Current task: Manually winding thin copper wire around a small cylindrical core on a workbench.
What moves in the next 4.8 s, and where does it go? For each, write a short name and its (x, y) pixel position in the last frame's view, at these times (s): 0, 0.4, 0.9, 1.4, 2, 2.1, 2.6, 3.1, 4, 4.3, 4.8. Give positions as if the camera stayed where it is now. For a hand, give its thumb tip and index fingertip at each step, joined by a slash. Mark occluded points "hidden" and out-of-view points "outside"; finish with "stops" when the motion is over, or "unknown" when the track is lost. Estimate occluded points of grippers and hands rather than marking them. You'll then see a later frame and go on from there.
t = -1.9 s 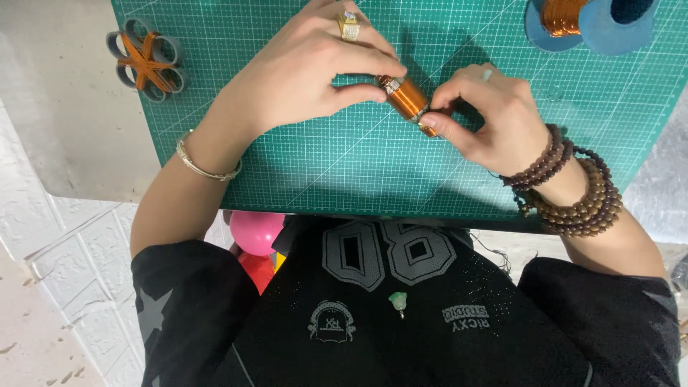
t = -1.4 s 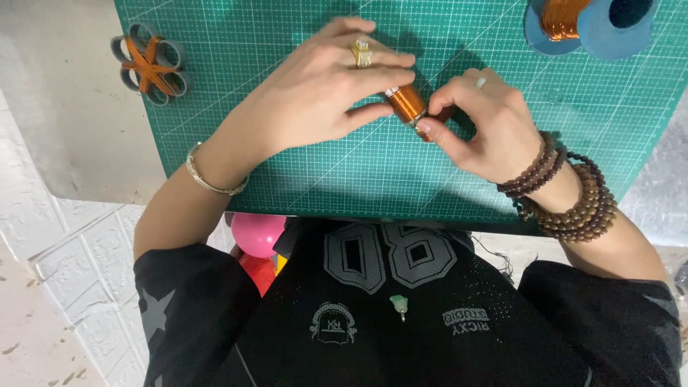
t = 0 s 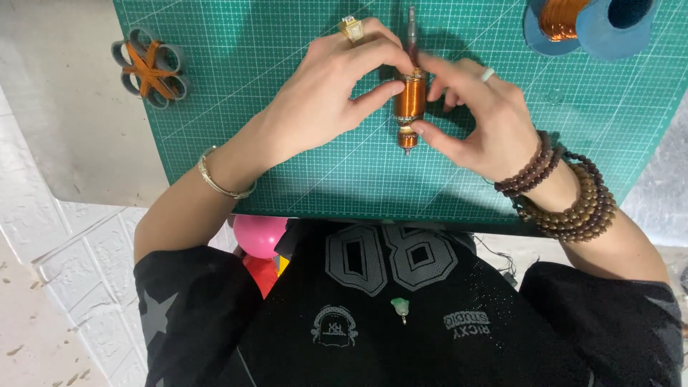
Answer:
left hand: (406, 89)/(407, 75) (405, 86)/(406, 73) (405, 87)/(395, 86) (403, 90)/(395, 89) (410, 78)/(402, 76) (410, 76)/(400, 77) (407, 78)/(402, 76) (413, 76)/(400, 75) (405, 78)/(404, 70) (401, 67)/(386, 78) (401, 57)/(392, 67)
right hand: (413, 125)/(434, 49) (412, 125)/(424, 70) (411, 132)/(426, 85) (411, 132)/(429, 85) (409, 131)/(426, 88) (409, 132)/(427, 88) (410, 133)/(423, 69) (411, 131)/(419, 87) (411, 134)/(421, 87) (411, 135)/(419, 87) (410, 135)/(423, 70)

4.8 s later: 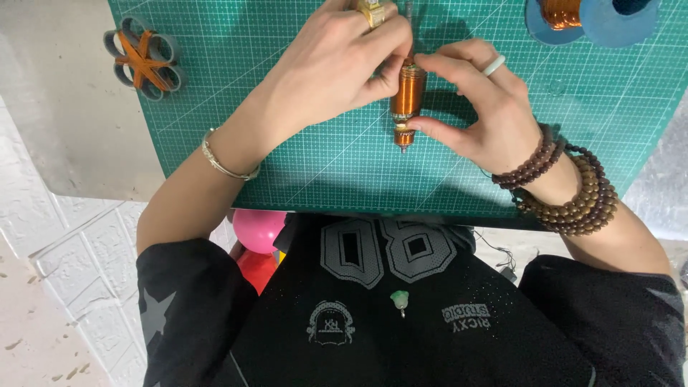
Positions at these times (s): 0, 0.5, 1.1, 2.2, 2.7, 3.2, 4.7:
left hand: (400, 46)/(390, 56) (394, 65)/(398, 67) (400, 68)/(398, 65) (392, 66)/(391, 70) (392, 81)/(390, 69) (378, 84)/(375, 82) (393, 83)/(388, 76)
right hand: (409, 126)/(422, 59) (409, 126)/(419, 68) (411, 127)/(419, 67) (415, 126)/(413, 77) (411, 124)/(411, 77) (407, 130)/(405, 84) (413, 122)/(409, 84)

